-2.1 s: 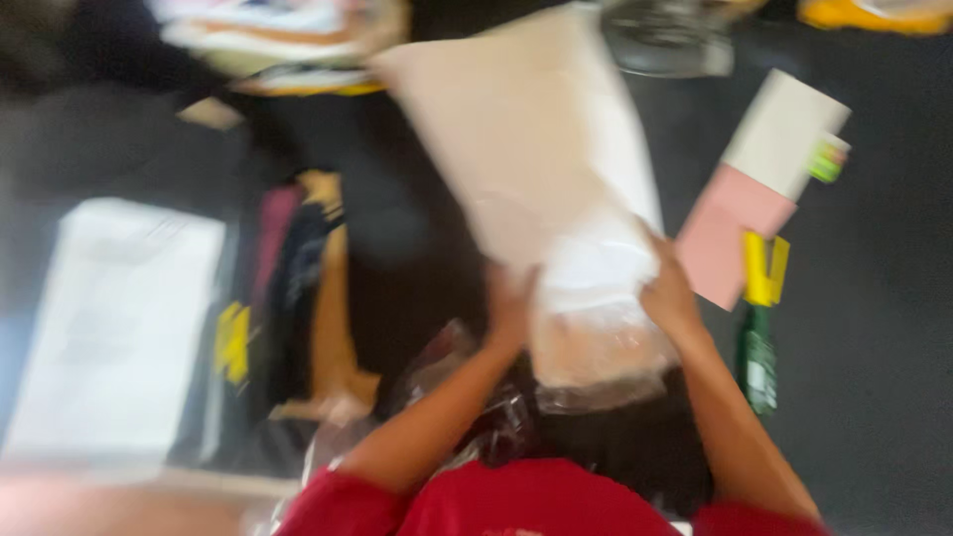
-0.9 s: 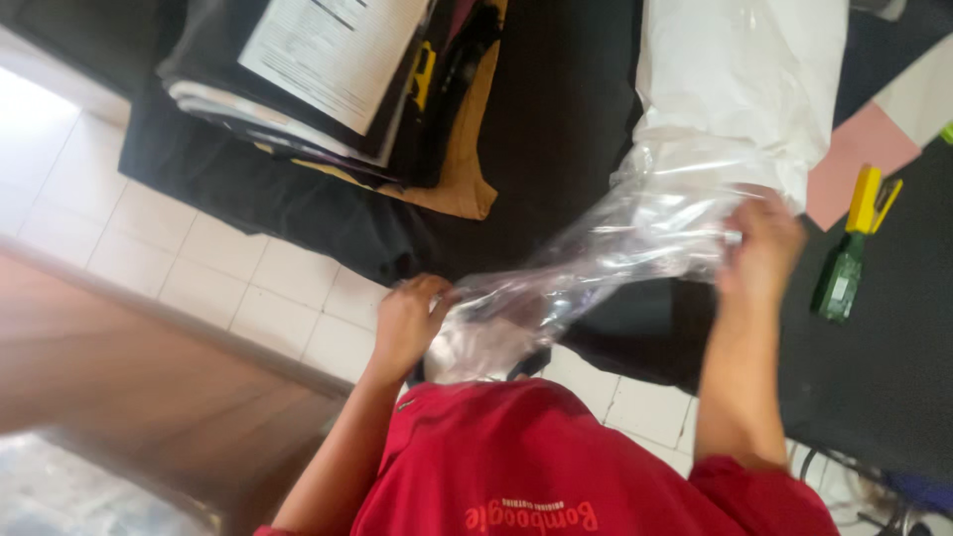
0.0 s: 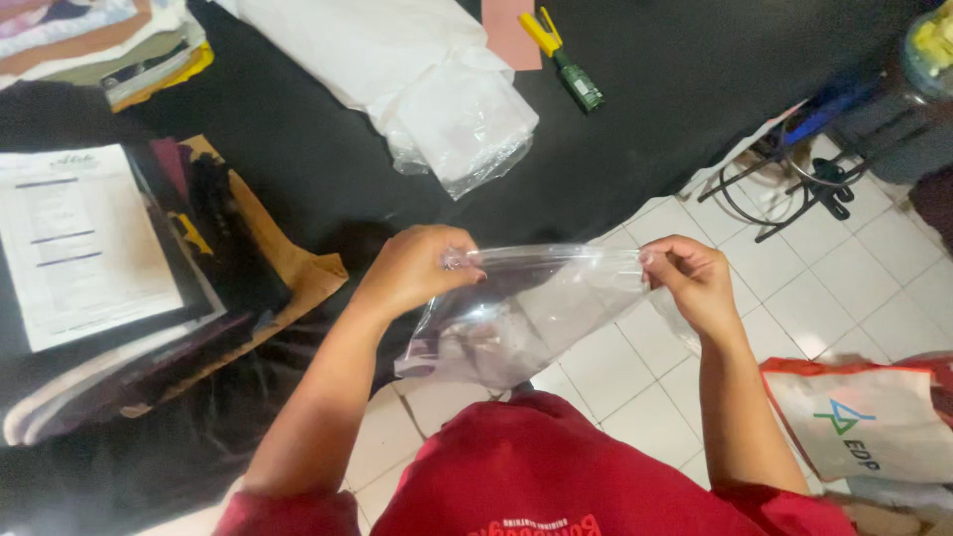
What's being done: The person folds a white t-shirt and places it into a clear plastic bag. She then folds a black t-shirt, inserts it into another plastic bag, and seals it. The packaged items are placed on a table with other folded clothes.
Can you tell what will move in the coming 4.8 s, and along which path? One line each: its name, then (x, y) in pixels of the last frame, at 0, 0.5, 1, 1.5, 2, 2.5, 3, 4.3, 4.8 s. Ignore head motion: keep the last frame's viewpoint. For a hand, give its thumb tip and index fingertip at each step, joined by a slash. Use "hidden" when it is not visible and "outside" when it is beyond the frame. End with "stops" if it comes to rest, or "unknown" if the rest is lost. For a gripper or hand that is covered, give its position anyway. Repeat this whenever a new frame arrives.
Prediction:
clear plastic bag: (529, 310) (583, 250) (556, 315) (528, 325) (541, 297) (558, 284) (566, 289) (564, 278) (599, 283)
left hand: (473, 273)/(465, 259) (504, 199)/(512, 196) (554, 237)/(556, 241) (532, 228)/(543, 260) (546, 219)/(549, 252) (534, 256)/(540, 250) (535, 256)/(542, 256) (473, 312)/(450, 295) (582, 214)/(571, 215)
right hand: (649, 259)/(643, 258) (692, 231)/(685, 230) (577, 220)/(565, 201) (532, 237)/(526, 226) (554, 208)/(547, 207) (569, 187)/(570, 188) (582, 194)/(581, 198) (614, 194)/(613, 195) (636, 248)/(649, 220)

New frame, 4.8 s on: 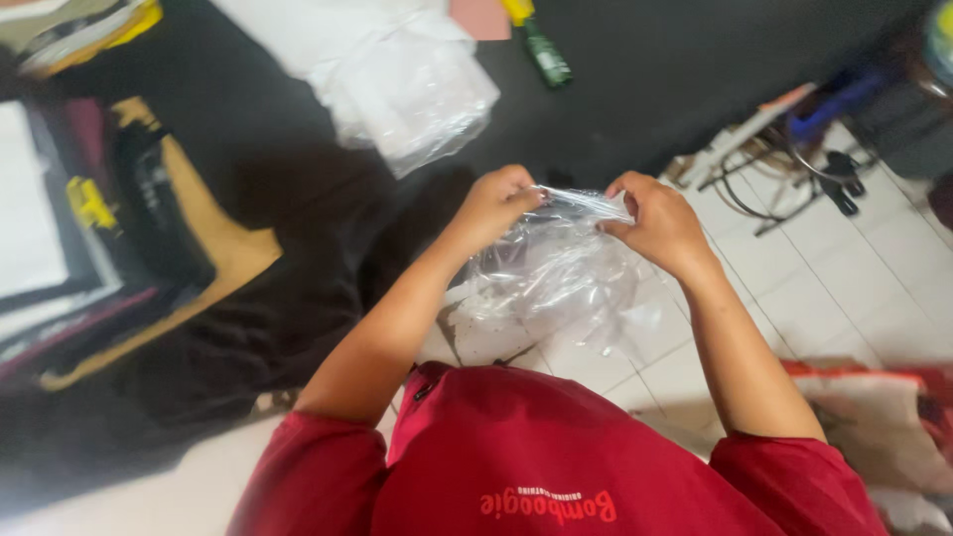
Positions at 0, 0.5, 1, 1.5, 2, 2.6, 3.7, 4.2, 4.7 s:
clear plastic bag: (563, 271) (628, 251) (569, 232) (357, 333) (286, 360) (296, 362) (253, 355) (287, 328) (285, 322)
left hand: (542, 197)/(533, 198) (572, 164)/(563, 170) (463, 226)/(462, 228) (209, 387)/(213, 387) (142, 388)/(142, 395) (176, 380)/(171, 372) (161, 382)/(181, 369) (175, 388)/(177, 367) (171, 369)/(175, 362)
right hand: (598, 236)/(614, 206) (703, 234)/(700, 241) (689, 221)/(703, 225) (404, 209)/(403, 213) (347, 267)/(362, 264) (369, 252)/(376, 250) (302, 276)/(298, 259) (161, 383)/(121, 355) (152, 375)/(113, 348)

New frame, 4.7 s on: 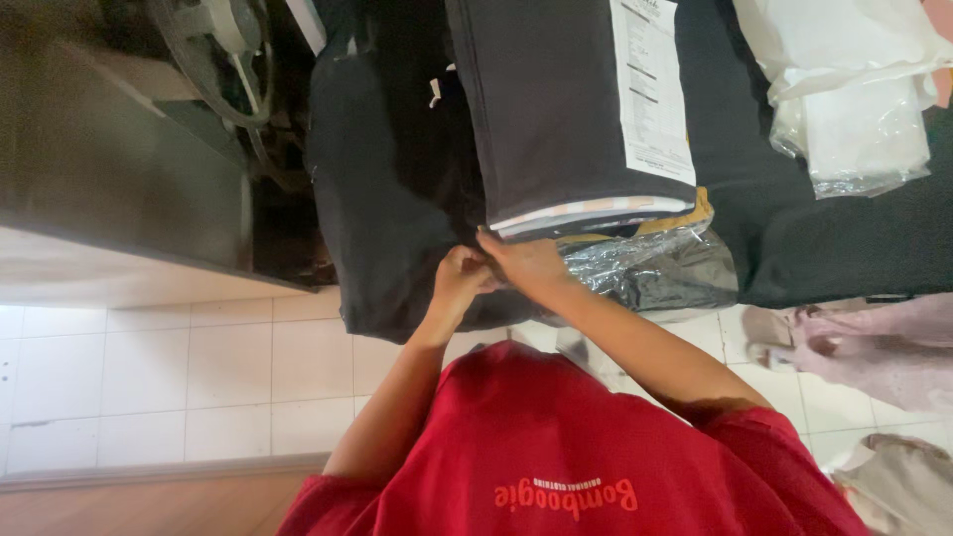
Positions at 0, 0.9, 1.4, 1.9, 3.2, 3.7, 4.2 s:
clear plastic bag: (633, 272) (619, 276) (604, 280) (565, 288) (551, 277) (539, 284) (583, 274)
left hand: (492, 262)/(488, 257) (472, 208)/(469, 202) (467, 195)/(473, 185) (447, 208)/(443, 191) (647, 199)/(643, 180) (631, 249)/(599, 225) (535, 268)/(533, 263)
right hand: (490, 262)/(473, 225) (510, 255)/(494, 239) (528, 263)/(519, 251) (645, 272)/(647, 258) (659, 211)/(656, 206) (630, 183)/(623, 185) (630, 185)/(626, 184)

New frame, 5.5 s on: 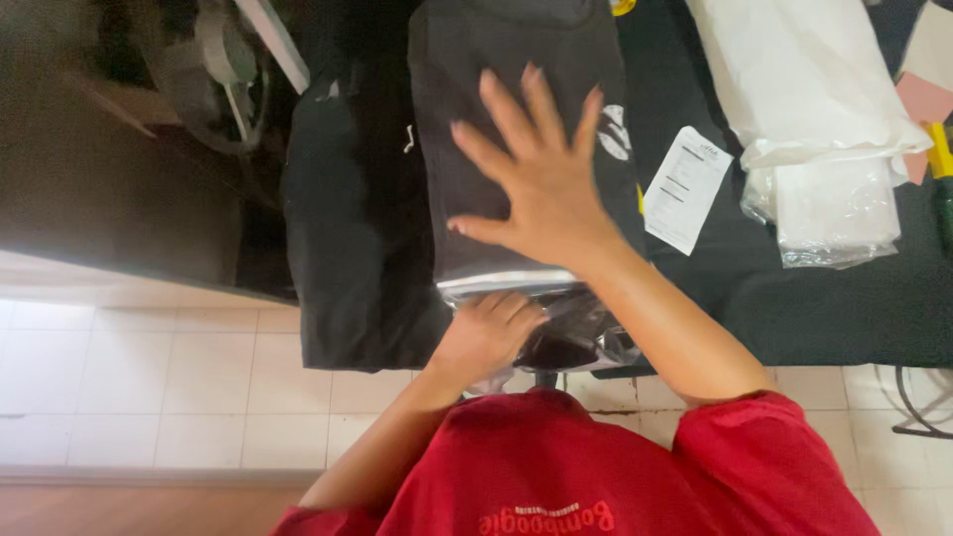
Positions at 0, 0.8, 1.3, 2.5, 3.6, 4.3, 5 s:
clear plastic bag: (563, 331) (523, 352) (490, 337) (531, 315) (501, 313) (514, 340) (513, 370)
left hand: (538, 324)/(530, 318) (497, 292)/(493, 282) (493, 276)/(488, 260) (487, 226)/(471, 223) (635, 235)/(640, 223) (608, 295)/(582, 279) (598, 327)/(575, 319)
right hand: (457, 226)/(458, 126) (501, 259)/(491, 244) (504, 289)/(508, 277) (602, 280)/(615, 280) (585, 281)/(578, 275) (590, 322)/(587, 315) (609, 335)/(616, 331)

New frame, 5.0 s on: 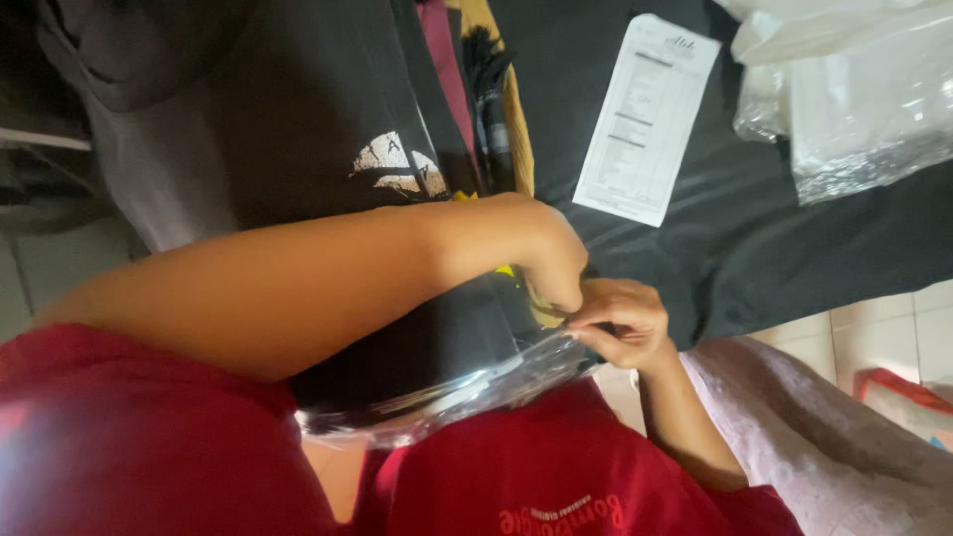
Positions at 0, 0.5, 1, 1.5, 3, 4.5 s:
clear plastic bag: (462, 395) (532, 365) (500, 340) (513, 295) (493, 365) (514, 320)
left hand: (557, 312)/(535, 294) (599, 276)/(592, 282) (538, 195)/(545, 182) (351, 305)/(344, 282) (416, 390)/(423, 349) (361, 320)/(358, 327)
right hand: (567, 330)/(574, 324) (607, 258)/(617, 248) (595, 221)/(597, 214) (612, 154)/(608, 152) (586, 329)/(602, 296) (603, 190)/(614, 177)

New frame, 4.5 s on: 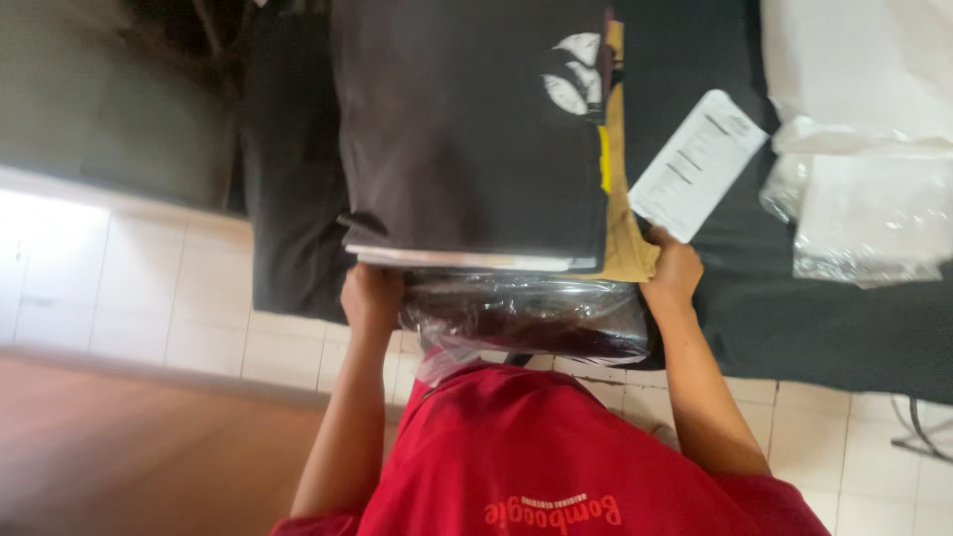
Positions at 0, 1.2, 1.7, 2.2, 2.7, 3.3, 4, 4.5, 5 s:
clear plastic bag: (521, 317) (514, 294) (518, 295) (517, 291) (522, 302) (490, 312) (477, 316) (469, 310) (462, 308)
stack of folded clothes: (479, 141) (479, 141) (479, 141) (479, 141) (547, 98) (559, 104) (552, 121) (547, 119) (503, 87)
left hand: (393, 261)/(385, 268) (392, 206)/(382, 188) (388, 217)/(401, 226) (410, 216)/(419, 221) (417, 235)/(431, 234) (425, 260)/(428, 248) (433, 280)/(431, 265) (451, 251)/(444, 249) (451, 228)/(443, 225)
right hand: (635, 240)/(647, 235) (616, 216)/(621, 204) (660, 243)/(664, 217) (410, 200)/(400, 151) (430, 197)/(443, 170) (429, 192)/(438, 165) (429, 180)/(437, 168) (431, 133)/(393, 104) (494, 234)/(490, 223)

